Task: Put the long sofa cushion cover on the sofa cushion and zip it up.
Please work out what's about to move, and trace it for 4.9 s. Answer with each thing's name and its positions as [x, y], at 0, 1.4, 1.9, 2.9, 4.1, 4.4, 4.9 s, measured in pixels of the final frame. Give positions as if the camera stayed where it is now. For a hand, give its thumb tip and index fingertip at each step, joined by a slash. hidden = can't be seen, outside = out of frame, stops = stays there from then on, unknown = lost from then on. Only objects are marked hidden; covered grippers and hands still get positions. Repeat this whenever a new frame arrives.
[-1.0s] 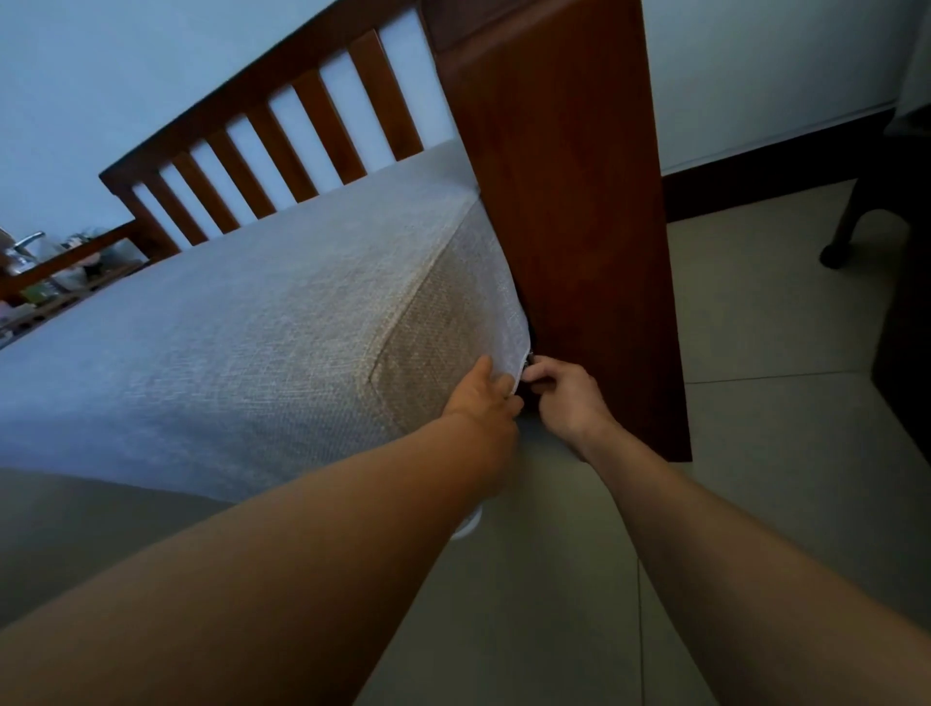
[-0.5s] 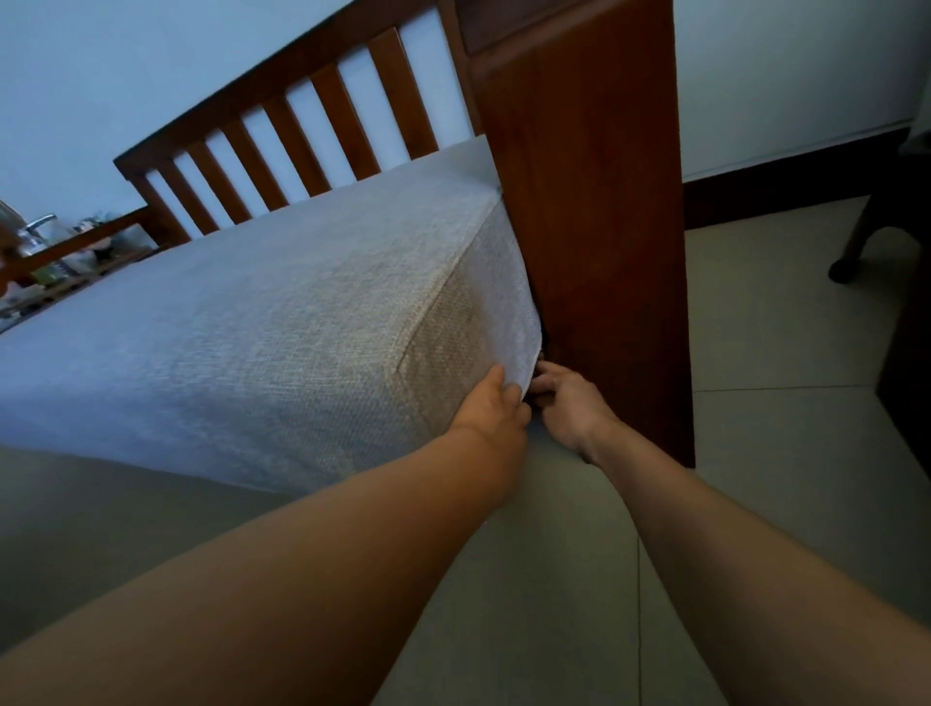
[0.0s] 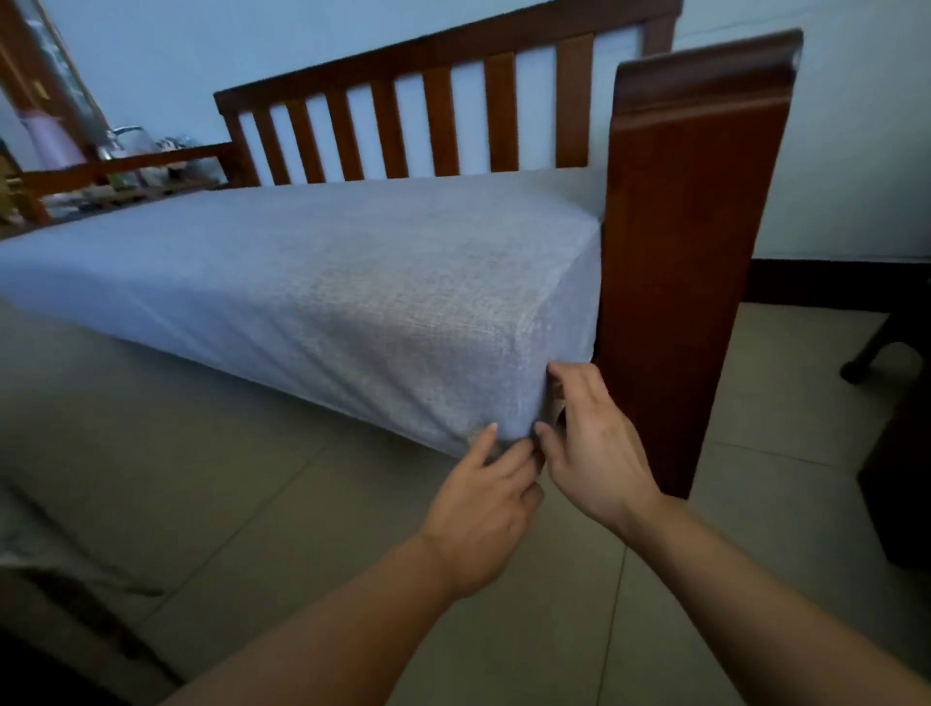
long sofa cushion in grey fabric cover: [342, 269] [317, 281] [313, 276] [310, 112] [380, 399] stops
left hand: [513, 512]/[531, 470] [372, 396]/[368, 412] [386, 422]/[381, 418] [448, 289]/[459, 258] [327, 219]/[324, 211] [250, 231]/[237, 224] [106, 240]/[87, 233]
right hand: [541, 427]/[545, 371] [449, 432]/[469, 463] [474, 479]/[474, 475] [504, 303]/[470, 281] [362, 218]/[386, 202] [308, 230]/[334, 211] [144, 239]/[162, 241]

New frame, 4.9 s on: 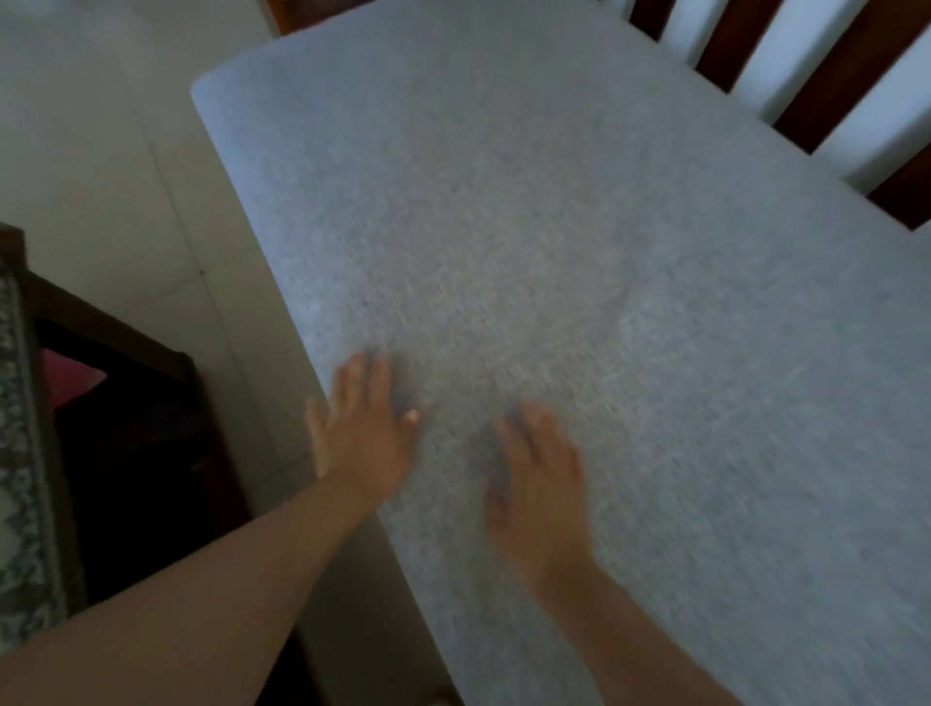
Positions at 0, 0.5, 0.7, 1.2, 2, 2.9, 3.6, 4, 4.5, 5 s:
long sofa cushion in grey fabric cover: [596, 342] [596, 342] [596, 342] [596, 342] [596, 342] [585, 343] [718, 405] [778, 351] [855, 382] outside
left hand: [415, 405]/[381, 349] [421, 310]/[397, 261] [404, 246]/[371, 207] [368, 141]/[372, 110] [303, 197]/[324, 158] [376, 461]/[454, 450] [427, 437]/[545, 449] [518, 387]/[637, 386] [633, 451]/[700, 424] outside
right hand: [491, 494]/[504, 434] [431, 400]/[443, 353] [470, 358]/[490, 307] [380, 158]/[415, 149] [288, 231]/[326, 198] [398, 636]/[497, 547] [540, 623]/[617, 522] [653, 538]/[715, 444] [689, 515]/[758, 489] outside

